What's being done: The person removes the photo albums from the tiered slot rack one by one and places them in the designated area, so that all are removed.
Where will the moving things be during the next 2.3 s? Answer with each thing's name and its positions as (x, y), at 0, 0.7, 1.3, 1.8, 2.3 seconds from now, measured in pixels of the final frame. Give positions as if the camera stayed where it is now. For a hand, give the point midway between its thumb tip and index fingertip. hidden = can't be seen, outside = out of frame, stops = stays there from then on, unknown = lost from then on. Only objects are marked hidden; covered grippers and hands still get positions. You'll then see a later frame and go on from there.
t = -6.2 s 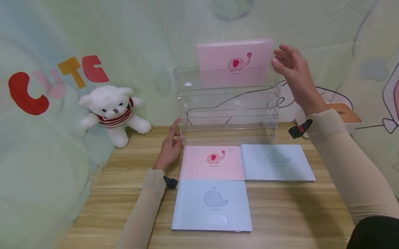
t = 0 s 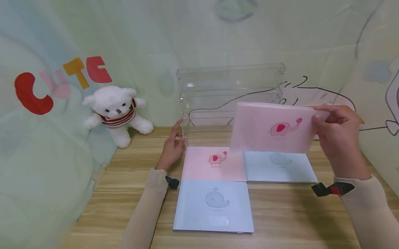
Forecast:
pink elephant photo album: (276, 129) (286, 154) (294, 177) (293, 189) (292, 199)
right hand: (303, 108) (311, 136) (312, 150) (309, 161) (301, 170)

